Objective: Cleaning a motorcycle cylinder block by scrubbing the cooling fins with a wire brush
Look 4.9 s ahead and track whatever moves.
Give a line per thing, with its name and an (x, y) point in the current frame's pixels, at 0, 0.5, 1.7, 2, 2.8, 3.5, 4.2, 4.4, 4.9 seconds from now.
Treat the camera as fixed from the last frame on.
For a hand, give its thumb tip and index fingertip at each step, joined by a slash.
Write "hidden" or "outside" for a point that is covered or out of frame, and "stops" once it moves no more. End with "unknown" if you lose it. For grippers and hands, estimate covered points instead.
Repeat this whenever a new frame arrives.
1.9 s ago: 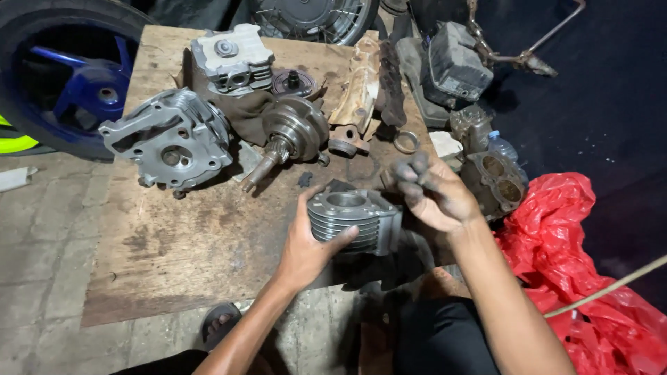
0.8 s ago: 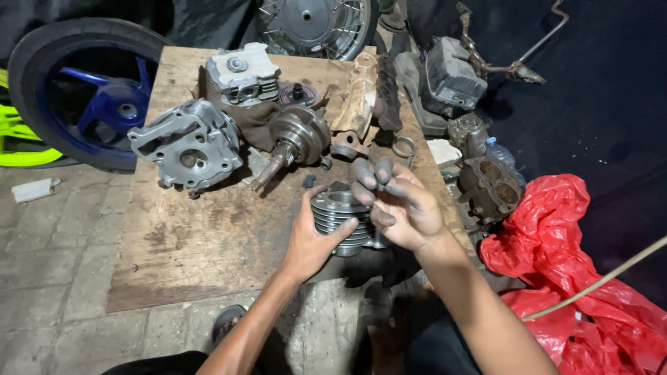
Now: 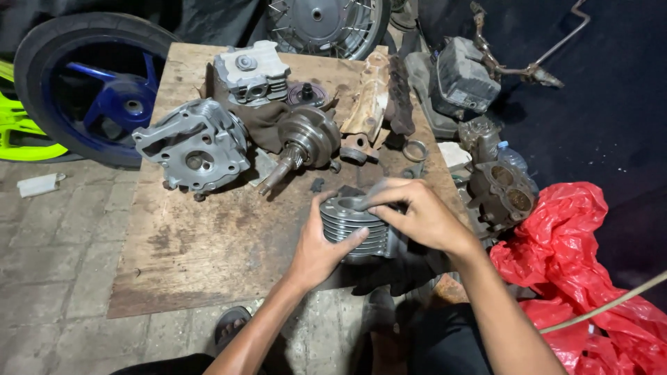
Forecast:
small dark abrasive scrap: (360, 203) (347, 197) (361, 196) (357, 196) (366, 200) (379, 187) (373, 199) (363, 198) (365, 199)
right hand: (374, 208)/(358, 204) (356, 210)/(344, 196) (370, 209)/(350, 187) (365, 213)/(354, 199) (371, 213)/(362, 200) (377, 188)/(373, 176) (373, 211)/(372, 205) (364, 213)/(364, 205) (367, 212)/(361, 207)

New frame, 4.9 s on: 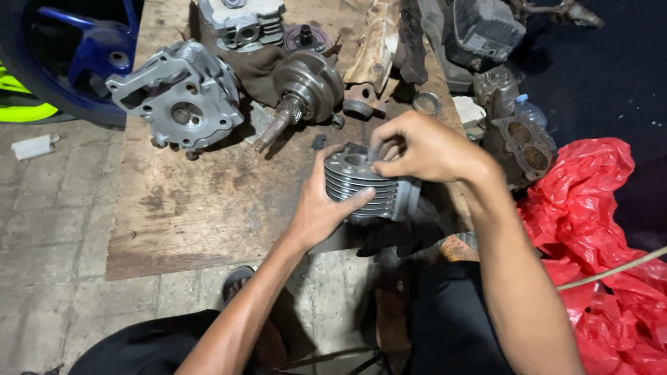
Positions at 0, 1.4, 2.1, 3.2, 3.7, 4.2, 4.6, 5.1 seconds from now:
right hand: (375, 171)/(368, 165) (368, 166)/(361, 158) (372, 170)/(364, 159) (381, 173)/(366, 164) (375, 170)/(368, 159) (384, 163)/(378, 155) (381, 168)/(375, 160) (385, 172)/(374, 166)

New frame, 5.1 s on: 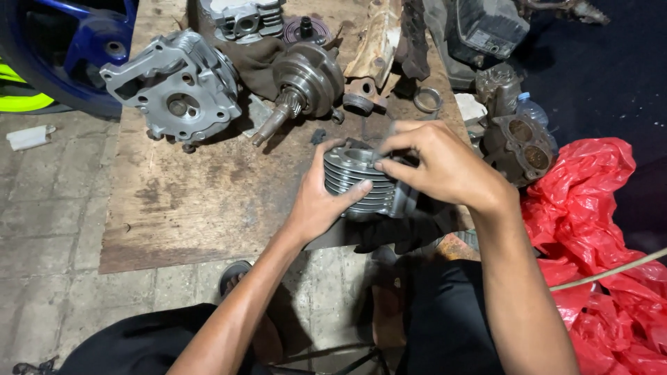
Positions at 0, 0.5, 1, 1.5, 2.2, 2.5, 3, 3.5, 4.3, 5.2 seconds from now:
left hand: (374, 187)/(345, 141) (374, 188)/(346, 141) (374, 187)/(345, 142) (373, 186)/(346, 141) (373, 188)/(347, 142) (375, 189)/(347, 141) (374, 189)/(347, 141) (372, 187)/(347, 139) (383, 207)/(355, 142) (374, 193)/(348, 145)
right hand: (384, 168)/(373, 162) (381, 164)/(375, 161) (380, 165)/(378, 162) (380, 166)/(377, 160) (372, 167)/(368, 160) (375, 164)/(369, 160) (368, 166)/(359, 161) (380, 163)/(372, 160) (391, 166)/(380, 151) (379, 170)/(369, 161)

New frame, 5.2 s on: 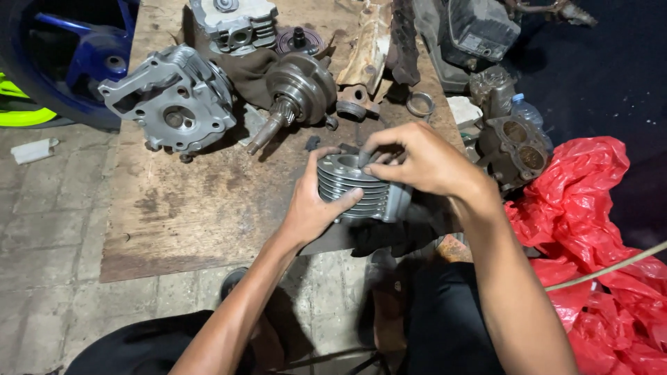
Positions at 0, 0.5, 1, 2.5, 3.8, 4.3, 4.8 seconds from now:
right hand: (370, 174)/(359, 166) (374, 177)/(363, 167) (363, 172)/(353, 160) (356, 170)/(346, 155) (368, 171)/(354, 147) (356, 168)/(349, 152) (357, 169)/(355, 151)

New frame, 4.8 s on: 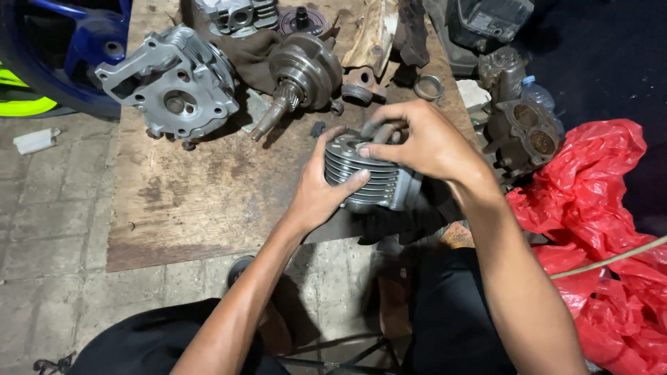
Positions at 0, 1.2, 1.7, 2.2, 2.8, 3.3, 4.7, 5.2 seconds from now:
small dark abrasive scrap: (368, 134) (379, 142) (367, 140) (375, 140) (363, 142) (374, 141) (368, 140) (375, 141)
right hand: (365, 154)/(363, 136) (378, 153)/(376, 147) (370, 155)/(370, 146) (374, 162)/(376, 151) (367, 158)/(359, 150) (378, 159)/(367, 146) (374, 159)/(361, 139) (378, 155)/(368, 142)

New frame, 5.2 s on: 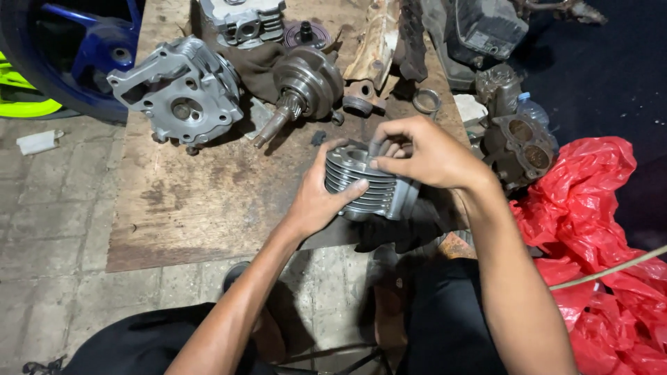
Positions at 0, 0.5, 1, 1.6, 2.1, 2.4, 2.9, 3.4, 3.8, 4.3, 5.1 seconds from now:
right hand: (376, 164)/(367, 152) (362, 165)/(358, 153) (376, 166)/(363, 143) (366, 166)/(356, 147) (374, 166)/(361, 146) (373, 166)/(360, 147) (367, 164)/(359, 146) (369, 167)/(357, 149) (374, 168)/(361, 141) (361, 164)/(357, 151) (374, 170)/(368, 161)

